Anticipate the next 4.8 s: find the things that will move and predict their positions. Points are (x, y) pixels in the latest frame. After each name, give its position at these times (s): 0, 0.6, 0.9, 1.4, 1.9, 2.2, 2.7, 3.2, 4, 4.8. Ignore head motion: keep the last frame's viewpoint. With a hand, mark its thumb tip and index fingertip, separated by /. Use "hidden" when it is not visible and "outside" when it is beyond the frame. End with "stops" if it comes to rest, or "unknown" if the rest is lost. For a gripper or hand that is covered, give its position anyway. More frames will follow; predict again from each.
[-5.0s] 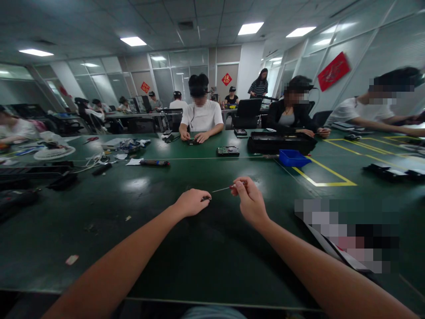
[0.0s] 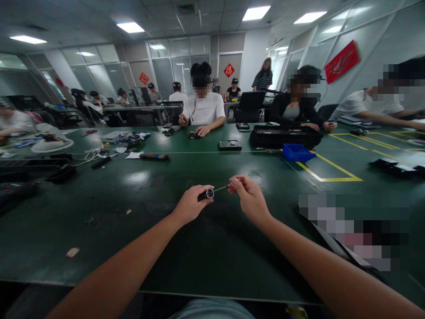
right hand: (233, 180)/(230, 182) (240, 174)/(235, 179) (234, 178)/(231, 183) (231, 184)/(228, 189) (232, 182)/(228, 188) (232, 182)/(229, 183) (237, 174)/(234, 182) (235, 180)/(232, 184) stops

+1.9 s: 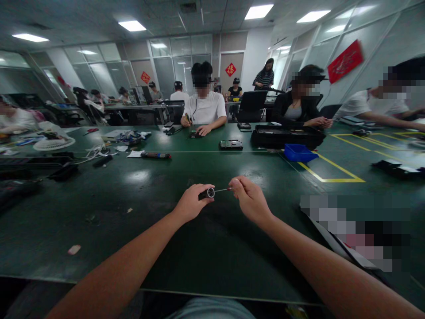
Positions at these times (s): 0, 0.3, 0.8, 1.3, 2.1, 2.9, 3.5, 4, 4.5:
wristwatch with dark strap: (211, 192) (210, 192) (217, 196) (214, 193) (214, 194) (213, 194) (211, 190) (218, 198) (222, 205)
left hand: (212, 199)/(215, 187) (213, 199)/(215, 187) (218, 202)/(223, 191) (216, 200)/(219, 187) (216, 201)/(218, 189) (216, 202)/(218, 189) (214, 197)/(215, 186) (229, 203)/(227, 200) (228, 212)/(227, 207)
right hand: (233, 181)/(229, 187) (233, 181)/(231, 182) (238, 174)/(235, 182) (237, 179)/(234, 183) (238, 180)/(235, 183) (236, 180)/(234, 184) (237, 179)/(235, 183) stops

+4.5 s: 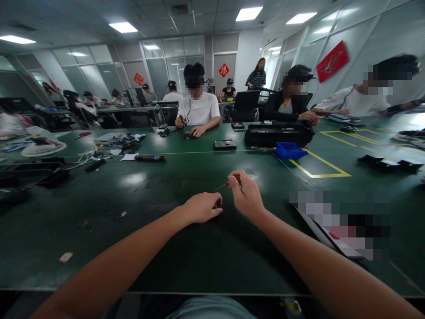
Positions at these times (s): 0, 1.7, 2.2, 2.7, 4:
wristwatch with dark strap: (216, 205) hidden hidden (94, 188) (205, 192)

